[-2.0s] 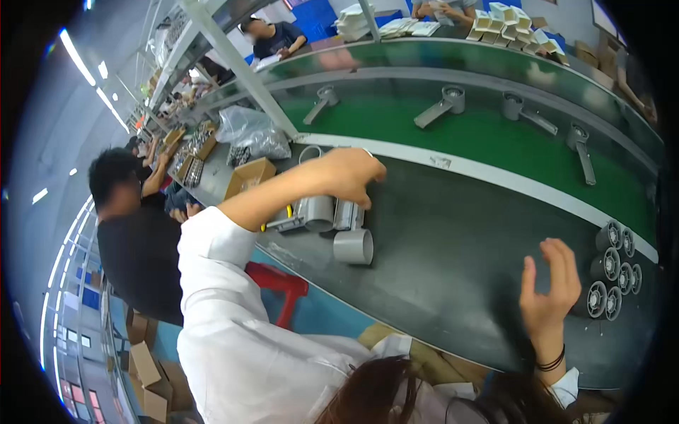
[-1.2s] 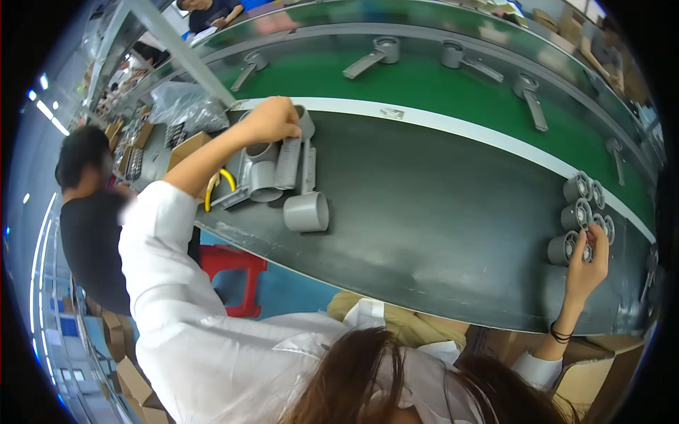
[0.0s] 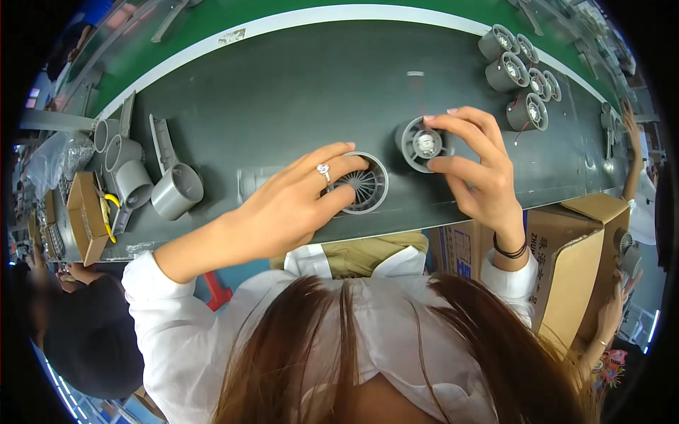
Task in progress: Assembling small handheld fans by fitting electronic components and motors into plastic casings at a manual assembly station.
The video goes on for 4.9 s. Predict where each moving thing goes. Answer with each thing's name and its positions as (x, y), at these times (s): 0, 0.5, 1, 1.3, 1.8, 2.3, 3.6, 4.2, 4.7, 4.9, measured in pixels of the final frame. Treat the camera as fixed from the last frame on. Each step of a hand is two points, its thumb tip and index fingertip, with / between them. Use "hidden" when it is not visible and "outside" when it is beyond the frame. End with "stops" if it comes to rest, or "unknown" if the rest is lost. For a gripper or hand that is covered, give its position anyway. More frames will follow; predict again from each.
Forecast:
gray fan casing with handle: (345, 184) (367, 174) (366, 162) (357, 165) (349, 155) (366, 172) (369, 175) (361, 175) (367, 176) (364, 168)
gray wired motor insert: (421, 143) (435, 165) (435, 164) (431, 168) (463, 142) (468, 128) (377, 170) (369, 172) (378, 159) (368, 145)
left hand: (326, 203)/(340, 195) (353, 191)/(358, 186) (339, 181)/(364, 160) (335, 177)/(345, 125) (349, 156)/(337, 189) (335, 191)/(349, 151) (354, 192)/(340, 177) (347, 182)/(346, 180) (342, 177)/(333, 182) (341, 174)/(335, 182)
right hand: (450, 168)/(443, 163) (460, 167)/(458, 160) (431, 190)/(442, 143) (430, 188)/(440, 125) (465, 158)/(473, 105) (473, 157)/(453, 87) (409, 186)/(364, 145) (392, 193)/(336, 143) (393, 182)/(348, 127) (381, 175)/(337, 109)

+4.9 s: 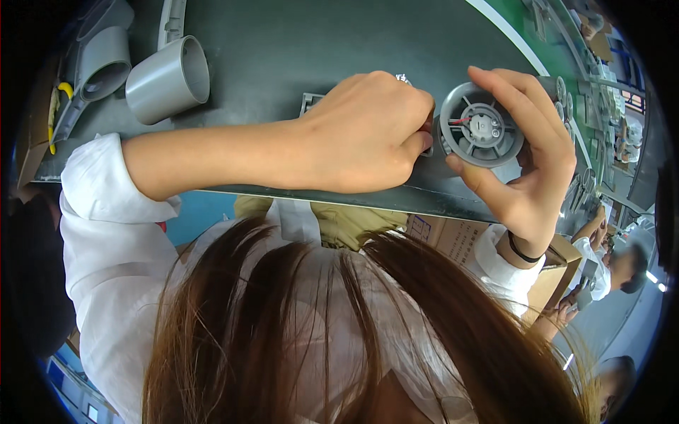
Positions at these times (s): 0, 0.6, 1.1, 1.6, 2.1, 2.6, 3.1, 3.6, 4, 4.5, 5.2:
gray fan casing with handle: (435, 138) (435, 141) (433, 141) (430, 138) (430, 124) (427, 131) (428, 136) (429, 142) (427, 145) (419, 150) (428, 151)
gray wired motor insert: (481, 126) (482, 108) (475, 96) (470, 98) (475, 123) (474, 106) (475, 127) (474, 140) (475, 142) (466, 139) (466, 155)
left hand: (417, 135)/(400, 139) (409, 119)/(393, 122) (406, 115)/(406, 106) (413, 114)/(407, 115) (413, 117)/(401, 112) (404, 119)/(402, 115) (403, 122)/(402, 117) (402, 128)/(404, 121) (399, 124)/(400, 122) (389, 122)/(396, 117) (393, 133)/(402, 126)
right hand: (471, 158)/(474, 75) (458, 139)/(479, 59) (464, 124)/(473, 64) (452, 140)/(474, 95) (439, 171)/(481, 128) (463, 141)/(494, 109) (455, 169)/(490, 130) (466, 186)/(494, 151) (498, 194)/(494, 143) (475, 184)/(488, 144) (458, 208)/(485, 159)

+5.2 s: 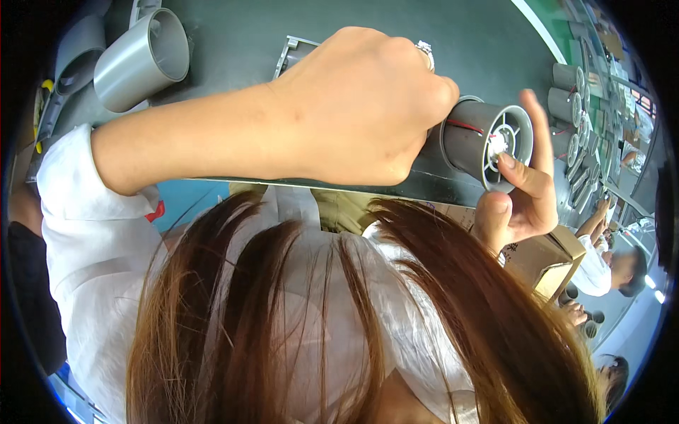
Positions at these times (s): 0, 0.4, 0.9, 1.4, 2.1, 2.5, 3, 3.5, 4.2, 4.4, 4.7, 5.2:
gray fan casing with handle: (442, 132) (453, 135) (433, 141) (419, 126) (392, 140) (382, 140) (369, 139) (372, 111) hidden hidden hidden hidden
gray wired motor insert: (487, 141) (484, 191) (456, 205) (442, 158) (435, 153) (431, 152) (429, 143) (433, 109) hidden hidden hidden hidden
gray fan casing with handle: (141, 56) (141, 56) (141, 56) (141, 56) (141, 56) (141, 56) (141, 56) (141, 56) (141, 56) (141, 56) (141, 56) (246, 10)
left hand: (403, 110)/(413, 102) (391, 152)/(412, 134) (379, 163)/(390, 141) (372, 157)/(386, 137) (335, 143)/(359, 134) (327, 151)/(347, 136) (312, 150)/(328, 144) (311, 127)/(320, 124) unknown
right hand: (476, 203)/(506, 147) (400, 214)/(530, 114) (410, 220)/(530, 122) (394, 167)/(460, 93) (402, 154)/(444, 105) (395, 156)/(440, 105) (394, 171)/(437, 131) (404, 156)/(443, 117) (413, 129)/(441, 97) (424, 136)/(449, 105) (442, 149)/(458, 119) (558, 134)/(578, 122)

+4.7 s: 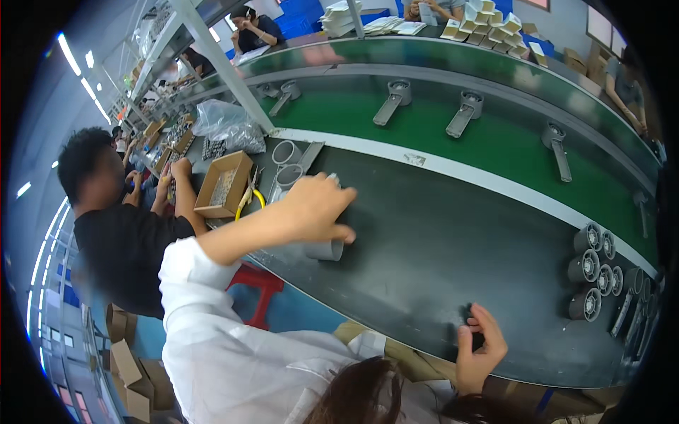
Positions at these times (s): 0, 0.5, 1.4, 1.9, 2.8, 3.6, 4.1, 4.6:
gray fan casing with handle: (325, 247) (370, 245) (453, 299) (451, 320) (455, 323) (463, 324) (465, 330) (458, 331)
gray wired motor insert: (584, 266) (584, 266) (562, 278) (533, 290) (505, 316) (487, 315) (484, 316) (471, 328)
left hand: (345, 237)/(342, 203) (345, 279)/(355, 251) (423, 306)/(448, 281) (408, 331)/(451, 303) (417, 335)/(457, 312) (441, 329)/(452, 317) (437, 319)/(448, 313) (439, 321)/(440, 314)
right hand: (464, 330)/(475, 310) (557, 299)/(572, 280) (552, 298)/(566, 270) (553, 320)/(543, 274) (510, 328)/(503, 307) (488, 329)/(471, 321) (489, 329)/(475, 317) (471, 341)/(476, 300)

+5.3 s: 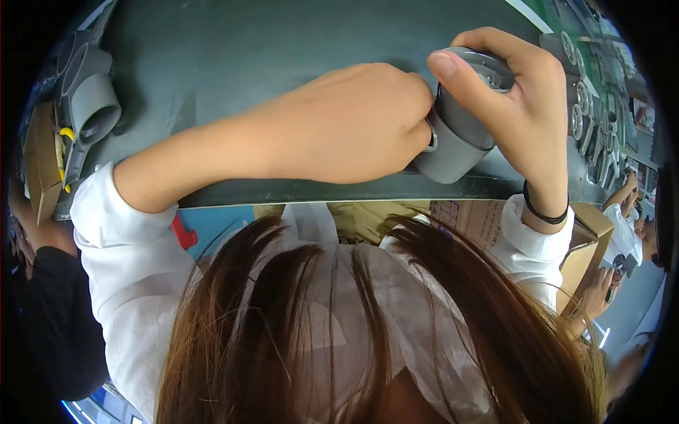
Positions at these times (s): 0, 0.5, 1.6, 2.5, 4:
gray fan casing with handle: (442, 152) (441, 138) (431, 123) (416, 126) (403, 132)
gray wired motor insert: (473, 93) (472, 87) (468, 121) (462, 111) (450, 118)
left hand: (415, 127)/(385, 128) (411, 117)/(383, 112) (383, 130)/(383, 112) (387, 127)/(379, 105) (363, 122)/(364, 107)
right hand: (436, 69)/(457, 55) (436, 60)/(454, 44) (424, 129)/(477, 54) (426, 130)/(455, 49) (420, 126)/(444, 52)

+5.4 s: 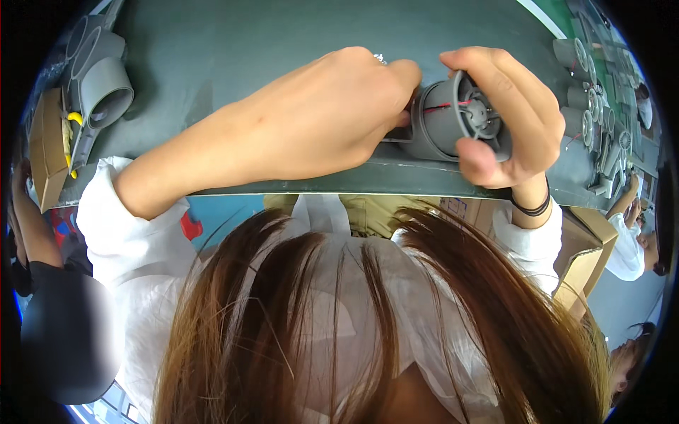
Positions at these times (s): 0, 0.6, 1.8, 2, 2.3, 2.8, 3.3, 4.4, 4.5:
gray fan casing with handle: (414, 127) (418, 128) (404, 120) stops
gray wired motor insert: (464, 117) (455, 127) (465, 123) (469, 130) (468, 127) (465, 129) (467, 127) (453, 128) (453, 128)
left hand: (389, 112)/(385, 103) (391, 122)/(395, 108) (387, 111)/(398, 107) (390, 113)/(398, 109) (385, 110)/(397, 102) (380, 111)/(396, 99) (387, 114)/(395, 101) (388, 131)/(385, 102) (390, 131)/(385, 98)
right hand: (448, 146)/(460, 54) (438, 165)/(458, 74) (431, 147)/(464, 74) (432, 147)/(464, 76) (430, 144)/(465, 74) (433, 143)/(465, 75) (430, 137)/(468, 73) (415, 139)/(447, 76) (416, 138)/(448, 76)

